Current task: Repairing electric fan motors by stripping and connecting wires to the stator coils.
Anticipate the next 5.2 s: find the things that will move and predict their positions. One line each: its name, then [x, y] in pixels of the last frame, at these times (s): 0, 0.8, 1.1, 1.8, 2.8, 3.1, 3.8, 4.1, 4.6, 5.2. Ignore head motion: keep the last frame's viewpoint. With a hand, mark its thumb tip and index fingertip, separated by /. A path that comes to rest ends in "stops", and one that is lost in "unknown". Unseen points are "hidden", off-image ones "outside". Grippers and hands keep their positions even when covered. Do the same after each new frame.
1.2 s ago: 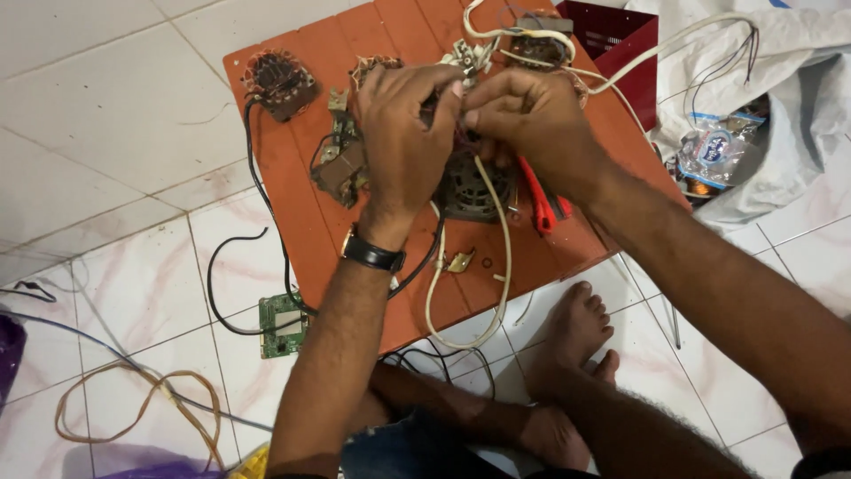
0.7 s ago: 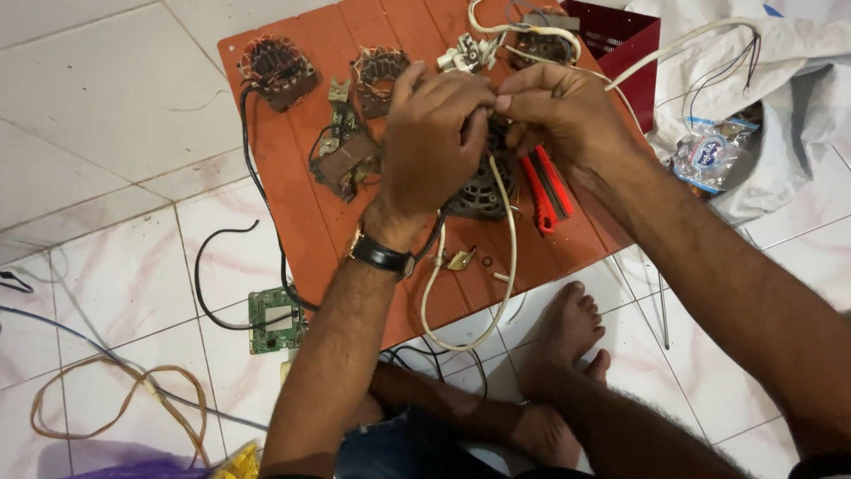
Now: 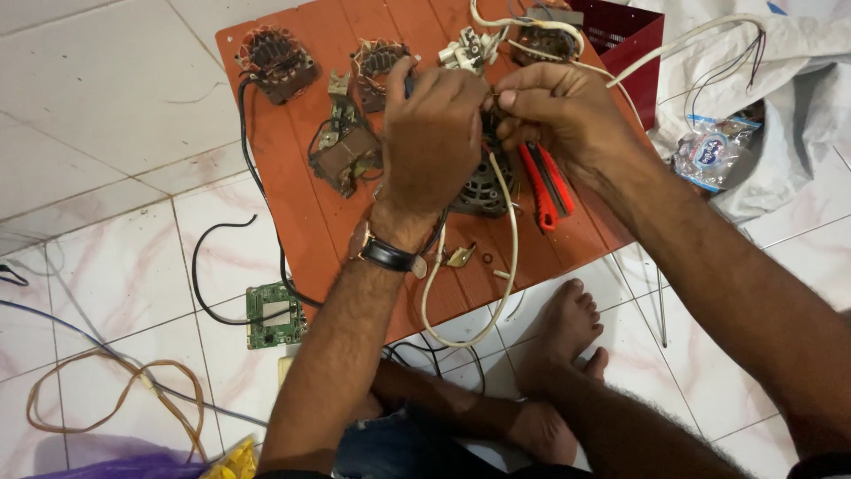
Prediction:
left hand: [476, 96]/[484, 86] [484, 112]/[489, 93] [481, 105]/[488, 94] [484, 105]/[488, 99] [500, 107]/[500, 100] [493, 107]/[495, 102] [491, 107]/[495, 103] [497, 104]/[495, 102] [493, 103]/[498, 95] [496, 105]/[490, 100]
right hand: [508, 102]/[503, 94] [507, 103]/[502, 94] [497, 113]/[497, 101] [500, 98]/[503, 106] [506, 97]/[502, 80] [496, 103]/[497, 89] [512, 95]/[524, 113] [518, 105]/[505, 72] [517, 97]/[533, 115] [492, 101]/[506, 102]

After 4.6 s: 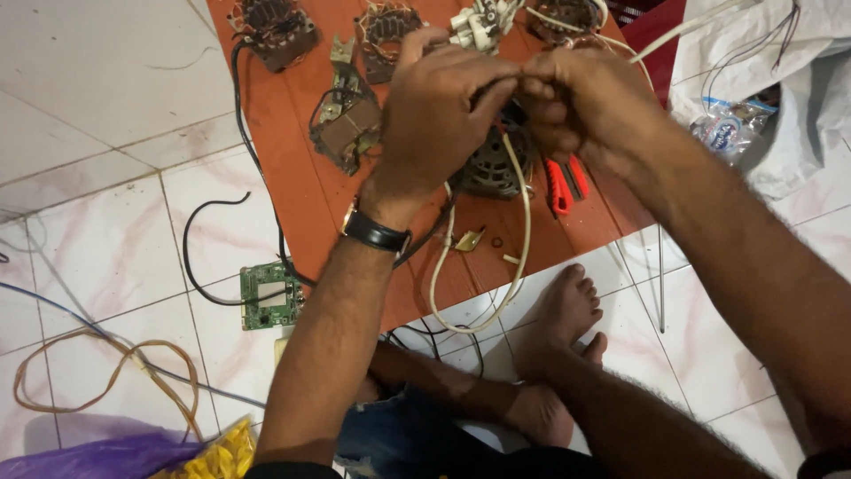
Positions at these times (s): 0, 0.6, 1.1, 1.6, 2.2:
right hand: [534, 76]/[552, 95] [510, 77]/[524, 80] [540, 61]/[530, 25] [528, 74]/[536, 76] [557, 47]/[546, 71]

